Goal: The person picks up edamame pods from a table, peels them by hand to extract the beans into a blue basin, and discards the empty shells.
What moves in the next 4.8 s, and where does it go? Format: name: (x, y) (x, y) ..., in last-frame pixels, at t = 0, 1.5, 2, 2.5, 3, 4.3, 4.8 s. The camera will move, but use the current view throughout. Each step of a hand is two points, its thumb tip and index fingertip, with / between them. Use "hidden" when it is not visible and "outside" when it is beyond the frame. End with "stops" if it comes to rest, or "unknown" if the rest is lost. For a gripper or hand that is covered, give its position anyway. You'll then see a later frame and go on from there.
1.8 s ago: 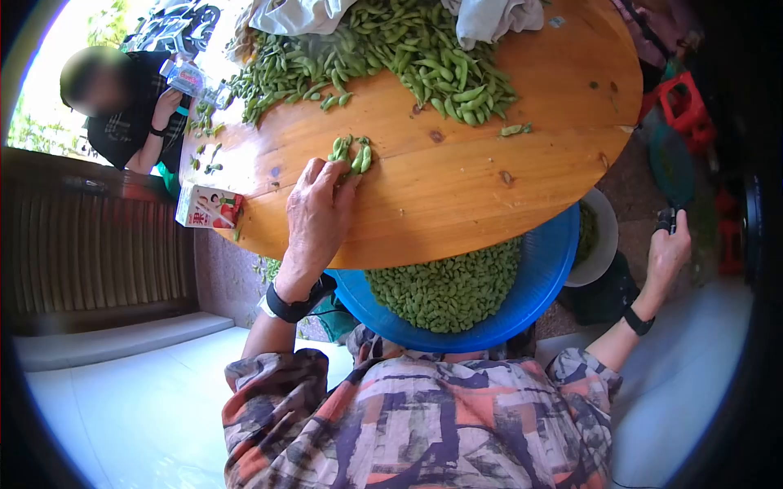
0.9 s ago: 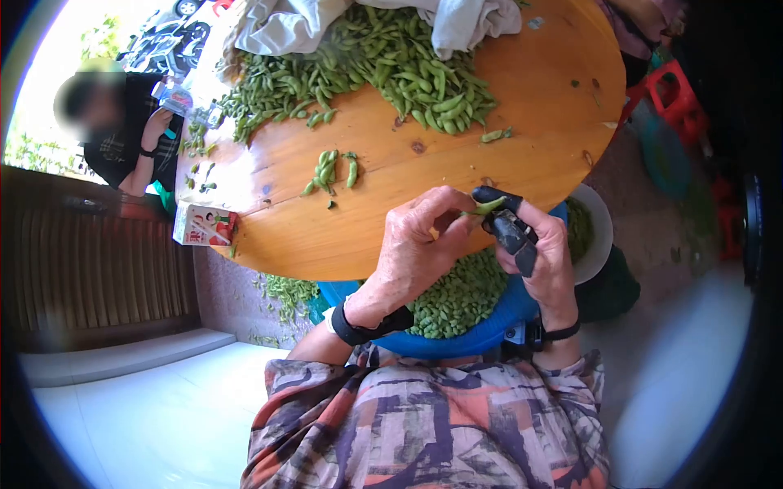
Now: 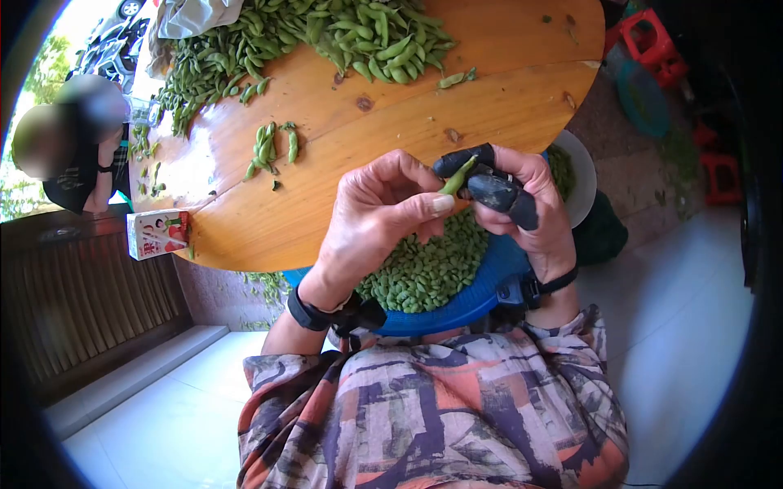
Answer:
green edamame pod: (458, 177) (442, 217) hidden hidden hidden hidden hidden
green edamame pod: (292, 145) (292, 145) (286, 144) (405, 193) (436, 196) (409, 164) (426, 199)
left hand: (445, 198)/(436, 194) (435, 233)/(454, 220) (276, 148)/(276, 141) (395, 205)/(395, 200) (418, 201)/(418, 209) (420, 182)/(419, 163) (433, 202)/(433, 188)
right hand: (483, 181)/(450, 165) (474, 237)/(472, 203) (612, 214)/(618, 179) (436, 217)/(409, 180) (462, 202)/(439, 193) (458, 202)/(444, 187) (452, 185)/(438, 159)

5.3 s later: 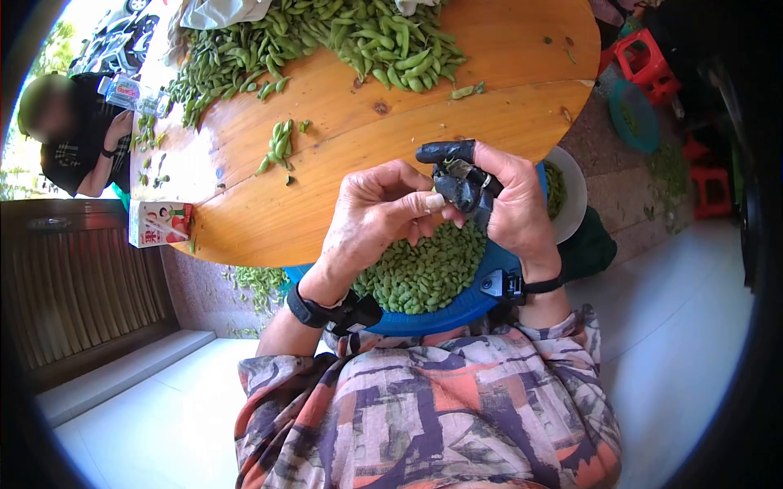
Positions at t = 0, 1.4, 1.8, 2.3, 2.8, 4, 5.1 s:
green edamame pod: hidden (439, 185) (448, 206) (470, 200) (460, 169) (448, 170) hidden
left hand: (439, 193)/(434, 199) (436, 186)/(463, 176) (438, 203)/(463, 188) (462, 203)/(468, 201) (440, 175)/(448, 172) (442, 172)/(447, 168) (514, 309)/(522, 299)
right hand: (456, 190)/(431, 160) (464, 177)/(441, 142) (479, 192)/(450, 158) (485, 186)/(467, 156) (480, 193)/(470, 149) (482, 185)/(467, 140) (541, 220)/(544, 210)

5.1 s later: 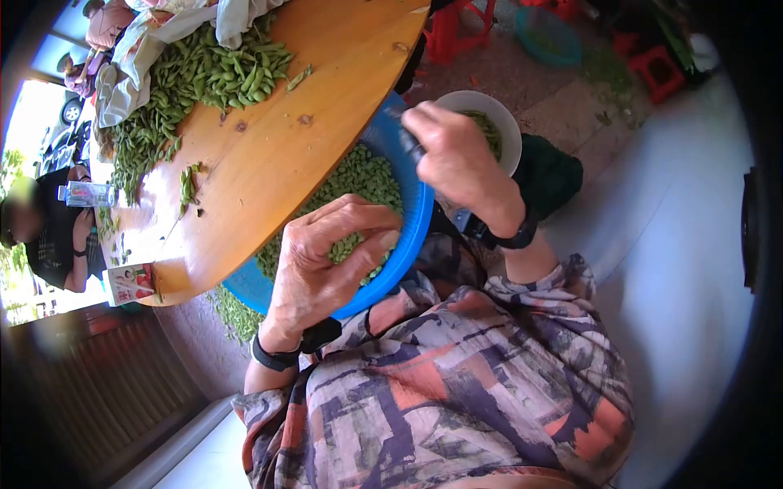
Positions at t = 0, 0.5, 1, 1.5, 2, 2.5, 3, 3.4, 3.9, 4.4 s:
left hand: (392, 240)/(394, 224) (411, 260)/(417, 237) (415, 231)/(424, 231) (393, 219)/(407, 208) (404, 224)/(415, 215) (404, 233)/(411, 224) (420, 271)/(421, 251) (292, 208)/(296, 154) (370, 290)/(351, 208) (428, 255)/(443, 260)
right hand: (418, 141)/(412, 129) (349, 289)/(343, 282) (356, 328)/(312, 312) (395, 289)/(362, 277) (414, 293)/(379, 273) (427, 305)/(395, 281) (410, 303)/(376, 276) (324, 288)/(280, 265) (287, 54)/(248, 73) (319, 107)/(301, 92)

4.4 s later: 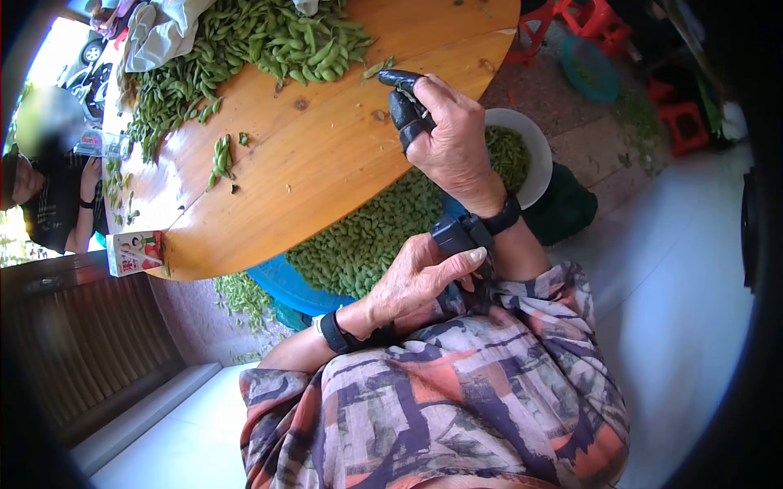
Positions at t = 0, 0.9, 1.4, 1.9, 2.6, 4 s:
green edamame pod: (212, 181) (207, 181) (258, 178) (338, 176) (362, 222) hidden
left hand: (476, 257)/(481, 260) (199, 190)/(196, 181) (207, 196)/(209, 192) (327, 187)/(311, 164) (354, 232)/(352, 194) (263, 310)/(254, 303)
right hand: (404, 93)/(389, 72) (330, 165)/(309, 167) (326, 172)/(306, 166) (373, 192)/(338, 176) (388, 224)/(363, 216) (423, 250)/(395, 236)

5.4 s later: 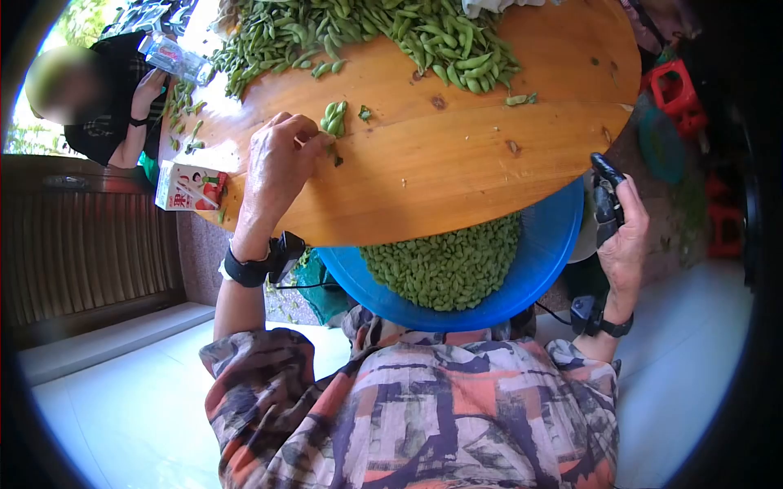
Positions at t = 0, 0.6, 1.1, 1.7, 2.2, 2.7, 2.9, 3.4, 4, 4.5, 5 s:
green edamame pod: (328, 138) (441, 198) (465, 211) (461, 238) (458, 258) hidden hidden hidden hidden hidden hidden
green edamame pod: hidden (329, 123) (329, 123) (329, 123) (329, 123) (329, 125) (336, 126) (445, 198) (454, 234) (511, 222) (562, 211)
left hand: (318, 136)/(313, 135) (432, 204)/(434, 202) (461, 220)/(458, 218) (455, 263)/(456, 262) (451, 265)/(454, 260) (329, 129)/(326, 113) (327, 129)/(323, 120) (432, 207)/(422, 183) (441, 231)/(447, 196) (420, 261)/(435, 253) (414, 192)/(421, 171)
right hand: (599, 196)/(605, 170) (478, 224)/(448, 186) (499, 234)/(469, 207) (516, 279)/(487, 248) (495, 258)/(483, 225) (635, 202)/(641, 184) (616, 193)/(618, 174) (478, 226)/(449, 214) (483, 246)/(462, 221) (535, 231)/(519, 199) (615, 215)/(568, 184)

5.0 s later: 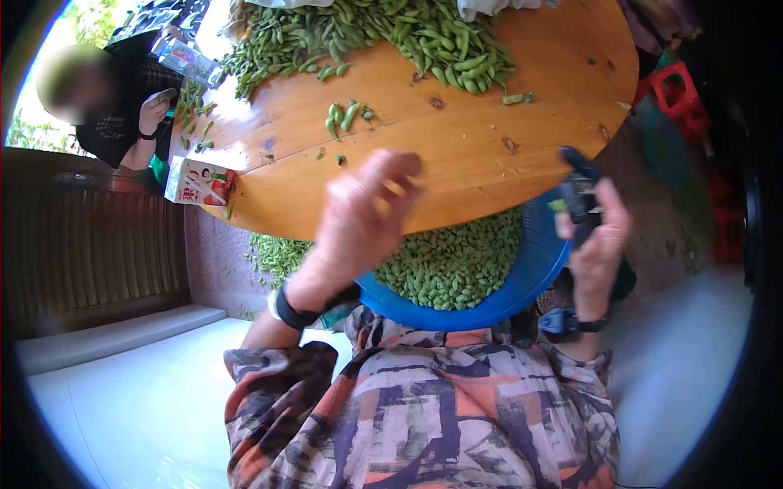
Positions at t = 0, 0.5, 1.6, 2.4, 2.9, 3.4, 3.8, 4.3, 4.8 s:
green edamame pod: (330, 127) (318, 126) (472, 228) (476, 247) hidden hidden hidden hidden hidden
green edamame pod: (349, 116) (349, 116) (349, 116) (349, 116) (349, 125) (397, 154) (416, 150) (369, 161) (381, 136)
left hand: (410, 187)/(416, 165) (317, 125)/(313, 123) (463, 231)/(463, 229) (458, 263)/(464, 251) (345, 121)/(339, 115) (386, 163)/(393, 160) (406, 154)/(406, 149) (329, 115)/(324, 110) (372, 146)/(371, 140)
right hand: (612, 205)/(566, 179) (611, 187)/(612, 171) (494, 245)/(479, 231) (492, 252)/(490, 213) (646, 193)/(647, 182) (521, 212)/(505, 175) (499, 180)/(500, 145) (511, 182)/(507, 151) (509, 200)/(489, 165)

